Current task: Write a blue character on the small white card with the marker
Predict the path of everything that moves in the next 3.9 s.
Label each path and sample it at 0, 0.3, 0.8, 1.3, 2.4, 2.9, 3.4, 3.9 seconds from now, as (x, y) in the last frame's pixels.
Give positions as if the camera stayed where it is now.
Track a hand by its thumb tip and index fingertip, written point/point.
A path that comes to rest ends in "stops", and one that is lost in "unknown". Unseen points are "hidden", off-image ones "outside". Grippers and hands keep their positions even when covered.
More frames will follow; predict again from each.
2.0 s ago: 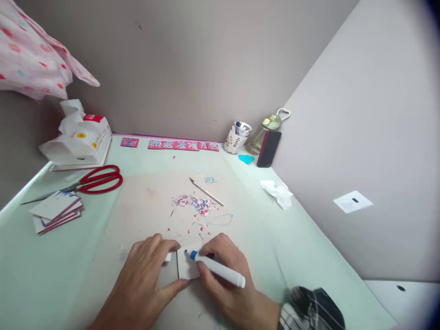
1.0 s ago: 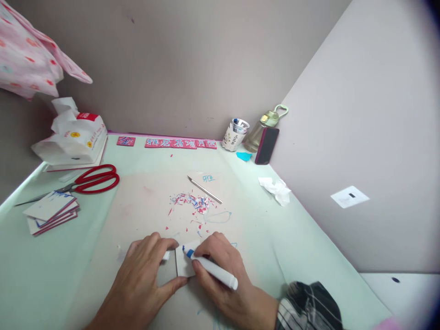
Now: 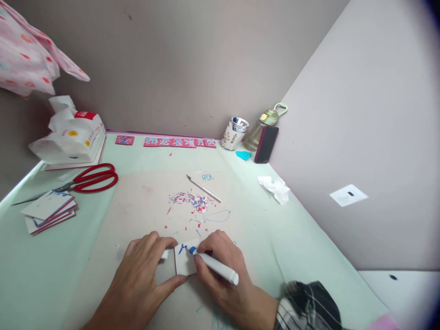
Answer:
white marker with blue tip: (214, 264) (220, 259) (217, 273) (211, 274) (218, 269) (215, 278) stops
right hand: (201, 254)/(201, 265) (207, 247)/(208, 258) (201, 261)/(201, 269) (195, 265)/(195, 273) (204, 255)/(206, 267) (200, 266)/(200, 275) (202, 260)/(204, 270) (200, 264)/(200, 274)

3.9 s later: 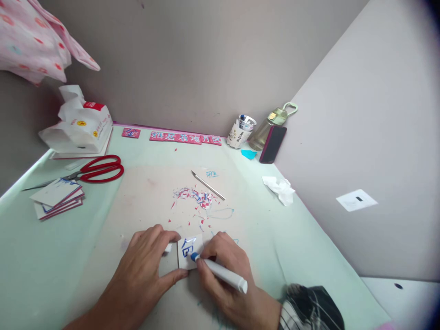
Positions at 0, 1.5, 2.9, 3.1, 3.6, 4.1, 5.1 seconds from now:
white marker with blue tip: (220, 271) (221, 275) (228, 265) (227, 266) (246, 266) outside (267, 165)
white marker cap: (168, 247) (166, 249) (166, 250) (166, 249) (158, 245) (172, 265) hidden
left hand: (182, 265)/(178, 245) (177, 268)/(177, 243) (175, 266)/(177, 243) (176, 266)/(178, 243) (175, 254)/(172, 241) (175, 264)/(184, 264) (154, 239)/(149, 210)
right hand: (204, 259)/(204, 269) (205, 259)/(212, 274) (212, 250)/(218, 267) (211, 250)/(217, 269) (221, 253)/(218, 258) (210, 307)/(198, 312) (254, 155)/(254, 155)

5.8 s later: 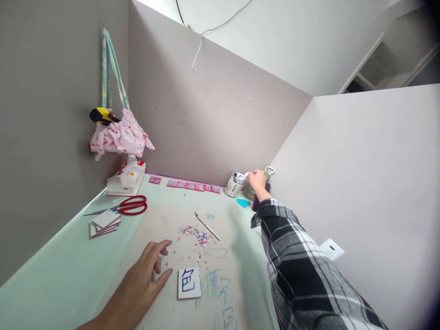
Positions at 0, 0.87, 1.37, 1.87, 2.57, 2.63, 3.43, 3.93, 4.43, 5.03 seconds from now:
small white card: (189, 282) (192, 277) (193, 278) (193, 280) (189, 283) (189, 285) (184, 273) (173, 255) (188, 297) (189, 289)
left hand: (166, 265)/(171, 246) (179, 284)/(185, 249) (176, 283)/(179, 250) (178, 289)/(179, 253) (175, 287)/(181, 250) (176, 287)/(181, 250) (175, 279)/(177, 243) (169, 261)/(158, 227) (173, 283)/(178, 258) (174, 297)/(183, 258)
right hand: (249, 172)/(252, 171) (209, 235)/(211, 226) (208, 236)/(210, 228) unknown

